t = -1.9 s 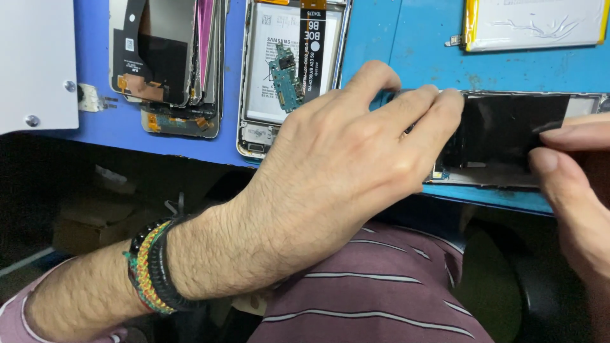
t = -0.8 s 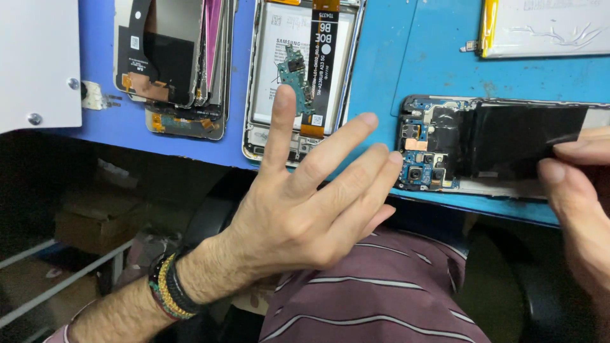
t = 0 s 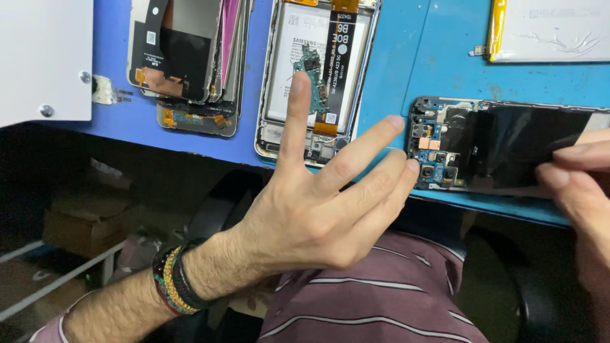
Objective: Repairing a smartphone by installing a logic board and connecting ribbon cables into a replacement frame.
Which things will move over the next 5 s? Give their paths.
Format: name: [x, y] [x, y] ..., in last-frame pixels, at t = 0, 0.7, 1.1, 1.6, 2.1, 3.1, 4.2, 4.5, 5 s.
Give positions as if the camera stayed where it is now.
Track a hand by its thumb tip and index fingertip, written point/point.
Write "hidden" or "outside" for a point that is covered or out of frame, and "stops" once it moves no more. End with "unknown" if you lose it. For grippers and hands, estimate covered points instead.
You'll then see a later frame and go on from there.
black graphite film flap: [534, 147] [531, 147] [533, 145] [534, 148] [538, 138] [521, 149] [447, 124] [447, 126] [460, 160]
left hand: [410, 173]/[415, 165] [386, 156]/[373, 163] [432, 186]/[466, 84] [459, 181]/[537, 41] [451, 181]/[540, 45] [446, 199]/[526, 47] [442, 181]/[481, 111] [445, 184]/[473, 114] [439, 193]/[500, 73]
right hand: [560, 175]/[559, 152] [556, 177]/[556, 155] [560, 169]/[560, 145] [560, 173]/[584, 121] [574, 165]/[593, 112] [494, 193]/[572, 86] [469, 186]/[479, 152] [484, 182]/[492, 152] [487, 183]/[497, 151]

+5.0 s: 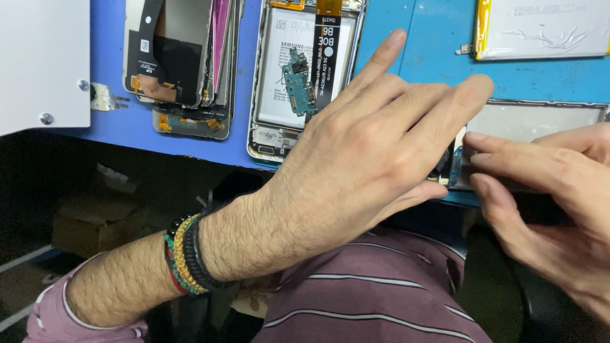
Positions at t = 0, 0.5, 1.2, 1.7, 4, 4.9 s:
open smartphone frame with empty battery bay: [511, 145] [513, 144] [519, 143] [513, 145] [539, 158] [534, 153]
black graphite film flap: [444, 157] [458, 154] [516, 146] [518, 152] [518, 150] [526, 153]
left hand: [431, 191]/[480, 75] [449, 194]/[503, 67] [452, 207]/[481, 83] [410, 207]/[417, 135] [421, 219]/[461, 147] [425, 224]/[458, 148]
right hand: [478, 181]/[486, 150] [474, 195]/[482, 167] [480, 184]/[512, 154] [481, 186]/[504, 158] outside [505, 207]/[548, 196]

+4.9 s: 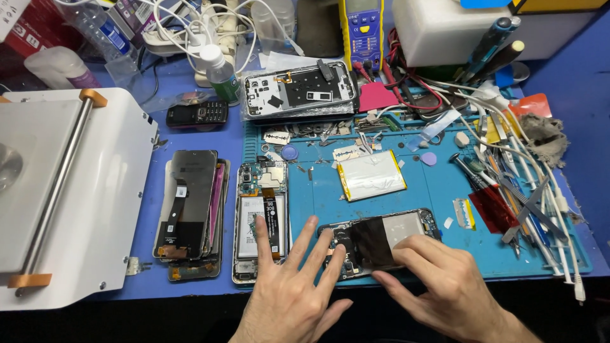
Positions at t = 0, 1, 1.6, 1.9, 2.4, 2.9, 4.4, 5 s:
open smartphone frame with empty battery bay: [379, 242] [369, 243] [372, 244] [372, 245] [371, 245] [368, 246] [361, 250] [363, 248]
black graphite film flap: [373, 243] [366, 243] [366, 243] [366, 243] [366, 243] [366, 243] [314, 250] [315, 247]
left hand: [348, 307]/[340, 250] [341, 292]/[332, 245] [344, 289]/[332, 244] [348, 289]/[332, 245] [353, 300]/[332, 241] [347, 292]/[330, 239] [346, 299]/[331, 235] [347, 308]/[335, 238]
right hand: [382, 278]/[391, 262] [386, 270]/[390, 266] [374, 280]/[360, 270] [374, 278]/[360, 272] [372, 281]/[357, 270] [382, 286]/[370, 275] [354, 292]/[350, 254] [356, 291]/[351, 249]

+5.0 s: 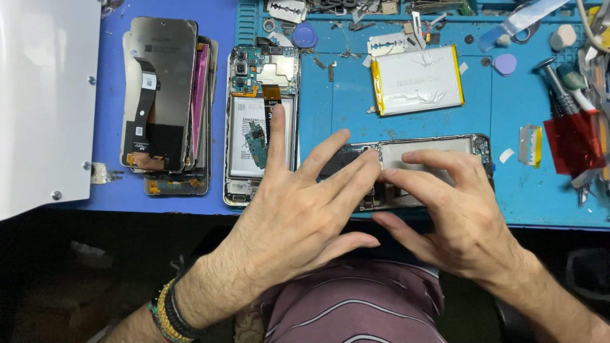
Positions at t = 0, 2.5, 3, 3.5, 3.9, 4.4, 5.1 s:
open smartphone frame with empty battery bay: [406, 172] [417, 160] [419, 174] [414, 174] [412, 171] [406, 173] [405, 173]
black graphite film flap: [341, 164] [350, 153] [344, 166] [342, 169] [345, 166] [344, 166] [338, 168]
left hand: [375, 240]/[374, 156] [377, 207]/[374, 162] [376, 223]/[371, 180] [372, 223]/[372, 176] [370, 219]/[373, 168] [373, 215]/[365, 175] [367, 197]/[356, 173]

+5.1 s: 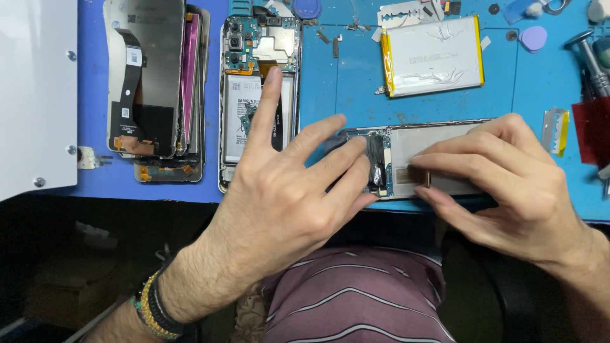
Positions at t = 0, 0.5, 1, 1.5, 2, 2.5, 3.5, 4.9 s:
open smartphone frame with empty battery bay: [416, 161] [415, 167] [409, 169] stops
left hand: [373, 188]/[361, 161] [390, 213]/[368, 148] [385, 214]/[370, 146] [377, 216]/[369, 146] [376, 216]/[370, 149] [371, 214]/[368, 149] stops
right hand: [425, 194]/[419, 163] [426, 180]/[431, 144] [403, 142]/[390, 129] [414, 136]/[405, 124] [465, 132]/[462, 120] [436, 131]/[435, 123] [480, 128]/[478, 122] [434, 132]/[425, 121]

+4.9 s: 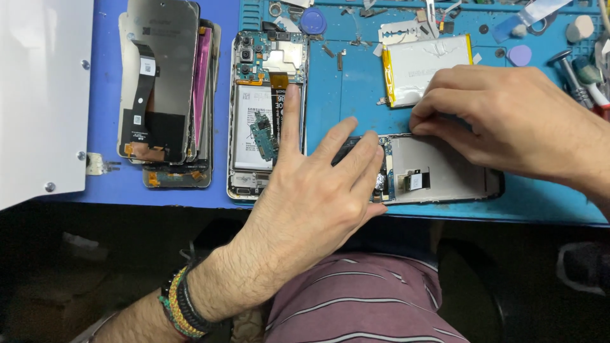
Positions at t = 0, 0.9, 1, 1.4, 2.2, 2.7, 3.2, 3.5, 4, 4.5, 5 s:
open smartphone frame with empty battery bay: [415, 169] [415, 166] [416, 167] [416, 167] [424, 164] [428, 166] [421, 157] [434, 152] [477, 170] [439, 162] [438, 160]
black graphite film flap: [347, 155] [347, 153] [347, 154] [347, 153] [351, 150] [353, 153] [422, 183] hidden [387, 156] [366, 151] [362, 148]
left hand: [379, 207]/[374, 150] [378, 206]/[375, 144] [379, 207]/[374, 146] [380, 208]/[377, 145] [389, 208]/[383, 145] [387, 208]/[392, 142] [510, 269]/[505, 243] unknown
right hand: [437, 131]/[428, 121] [413, 131]/[405, 121] [417, 124]/[413, 115] [411, 134]/[410, 130] [405, 129]/[408, 121] [457, 135]/[450, 119] [509, 142]/[518, 127] [511, 131]/[519, 121] [494, 155]/[513, 128] [426, 203]/[453, 125] [426, 201]/[453, 123]

